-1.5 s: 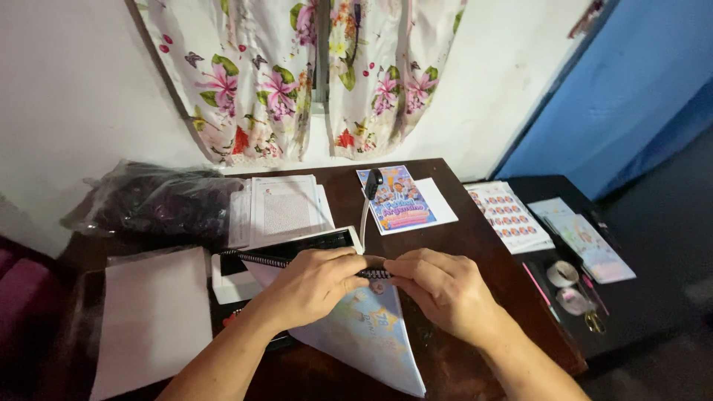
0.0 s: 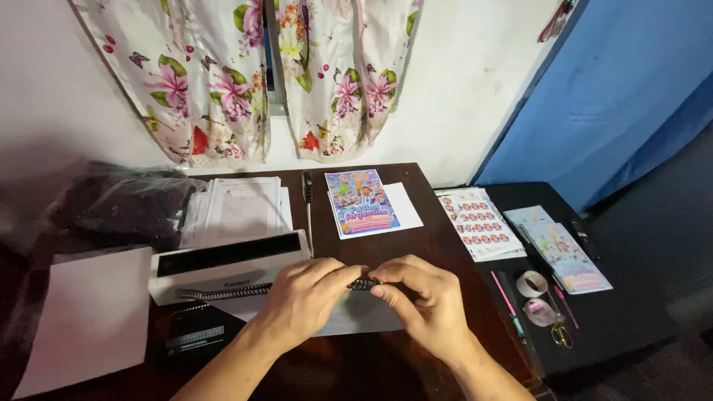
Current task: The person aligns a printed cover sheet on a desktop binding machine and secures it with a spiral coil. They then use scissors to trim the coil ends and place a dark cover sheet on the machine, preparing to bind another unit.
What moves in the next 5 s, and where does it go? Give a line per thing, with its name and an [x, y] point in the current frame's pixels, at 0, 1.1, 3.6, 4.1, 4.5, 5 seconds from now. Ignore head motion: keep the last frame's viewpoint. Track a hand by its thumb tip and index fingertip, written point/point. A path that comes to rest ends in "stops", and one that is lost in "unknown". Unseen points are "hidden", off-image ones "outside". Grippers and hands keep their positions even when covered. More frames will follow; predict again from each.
spiral-bound booklet with colorful cover: [340, 310] [368, 264] [272, 273] [268, 258] [264, 263] [258, 262]
gold-handled scissors: [559, 329] [559, 329] [444, 365] [250, 358] [228, 359] [215, 347]
left hand: [346, 291]/[356, 269] [313, 215]/[311, 194] [240, 311]/[244, 295] [228, 342]/[233, 316] [219, 346]/[228, 312] [216, 351]/[228, 314]
right hand: [372, 290]/[376, 278] [388, 317]/[393, 300] outside outside/[313, 396] outside/[291, 398] [272, 398]/[278, 386]

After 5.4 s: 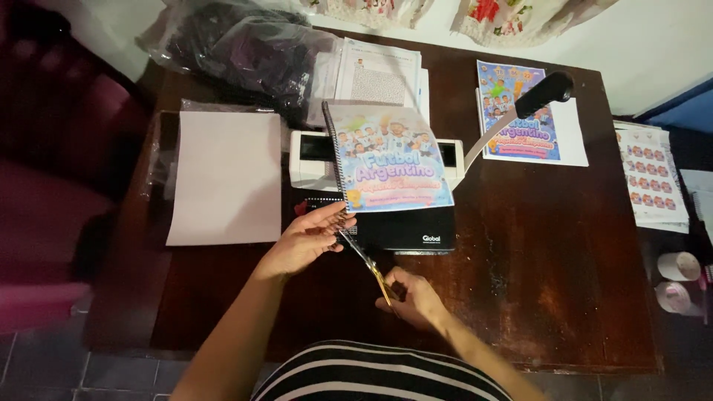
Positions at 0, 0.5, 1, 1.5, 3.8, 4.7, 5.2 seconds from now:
spiral-bound booklet with colorful cover: [389, 158] [384, 158] [380, 156] [381, 159] [320, 146] [445, 228] [578, 274]
gold-handled scissors: [371, 265] [373, 263] [374, 264] [376, 261] hidden hidden [689, 333]
left hand: [334, 237]/[344, 205] [334, 235]/[346, 204] [331, 233]/[344, 202] [331, 233]/[344, 200] [333, 224]/[346, 196] [301, 242]/[313, 215] [379, 151]/[391, 138]
right hand: [379, 304]/[389, 291] [377, 299]/[387, 285] [376, 302]/[387, 287] [377, 298]/[387, 276] [665, 304]/[661, 304] [498, 267]/[498, 254] [572, 367]/[584, 348]

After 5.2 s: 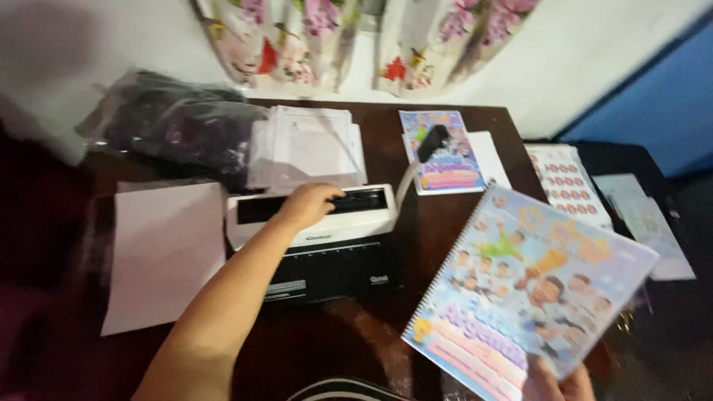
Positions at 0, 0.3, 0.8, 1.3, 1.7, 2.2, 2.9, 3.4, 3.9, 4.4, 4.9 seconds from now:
spiral-bound booklet with colorful cover: [524, 295] [447, 265] [385, 312] [392, 381] [389, 393] [380, 397] [377, 384] [378, 371] [380, 367] [387, 370] [386, 368]
left hand: [333, 209]/[342, 195] [349, 298]/[340, 286] [359, 292]/[349, 283] [325, 325]/[347, 300] [331, 346]/[342, 331] [319, 346]/[331, 335] [321, 358]/[332, 343] [336, 335]/[342, 325] [341, 325]/[343, 308] [344, 325]/[343, 297] [342, 321]/[346, 310]
right hand: [536, 386]/[543, 365] [441, 324]/[447, 306] [423, 333]/[446, 307] [374, 329]/[377, 305] [373, 349]/[373, 325] [369, 358]/[371, 333] [377, 361]/[375, 334] [392, 344]/[382, 316] [394, 337]/[386, 313] [394, 332]/[387, 313] [389, 330]/[386, 313]

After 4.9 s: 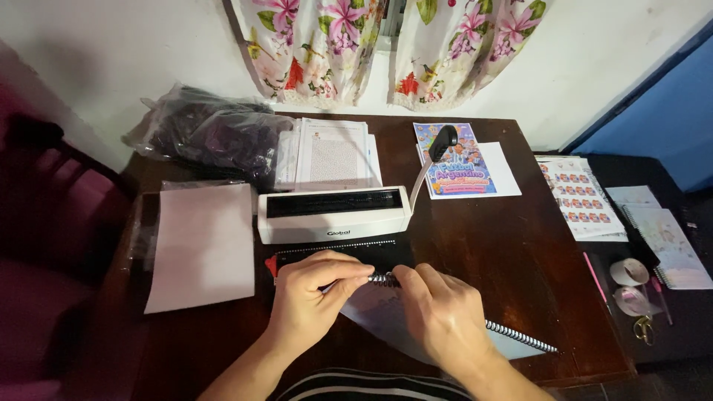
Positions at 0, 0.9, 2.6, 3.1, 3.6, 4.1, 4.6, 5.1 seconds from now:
spiral-bound booklet with colorful cover: [401, 317] [488, 258] outside [705, 248] stops
clear plastic cover sheet: [203, 246] [203, 246] [203, 246] [203, 246] [203, 246] [203, 246] [218, 245] [218, 272]
left hand: [363, 275]/[366, 264] [412, 269]/[408, 262] unknown
right hand: [403, 288]/[400, 270] [522, 352]/[537, 348] [710, 280]/[707, 286] [639, 334]/[649, 337] unknown

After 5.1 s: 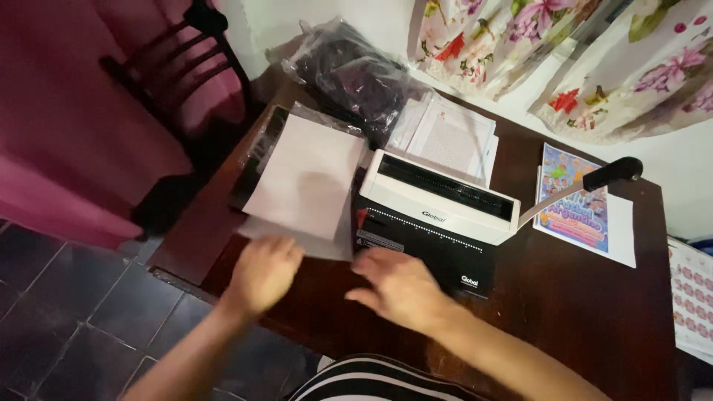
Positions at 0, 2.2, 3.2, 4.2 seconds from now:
clear plastic cover sheet: [303, 203] [515, 227] [531, 211] [448, 252]
black cover sheet: [257, 159] [261, 214] [505, 259] [448, 257]
left hand: [294, 262]/[291, 259] [199, 162]/[213, 162] [435, 195]/[445, 163] [402, 232]/[397, 211]
right hand: [351, 298]/[360, 268] [615, 324]/[616, 327] [566, 307]/[577, 308] [507, 292]/[512, 279]

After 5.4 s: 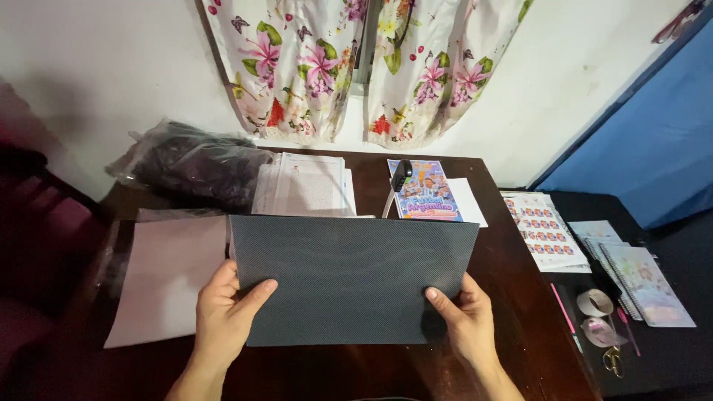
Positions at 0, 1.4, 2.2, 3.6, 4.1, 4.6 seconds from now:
clear plastic cover sheet: [349, 278] [358, 280] [343, 312] [320, 308] [317, 303] [314, 308]
black cover sheet: [351, 281] [360, 281] [343, 312] [320, 308] [317, 303] [314, 308]
left hand: [272, 283]/[263, 278] [280, 284]/[273, 262] [296, 304]/[270, 288] [278, 300]/[263, 286] [305, 325]/[286, 286] [310, 333]/[319, 301]
right hand: [430, 291]/[432, 270] [440, 293]/[443, 275] [397, 304]/[408, 287] [363, 297]/[371, 286] stops

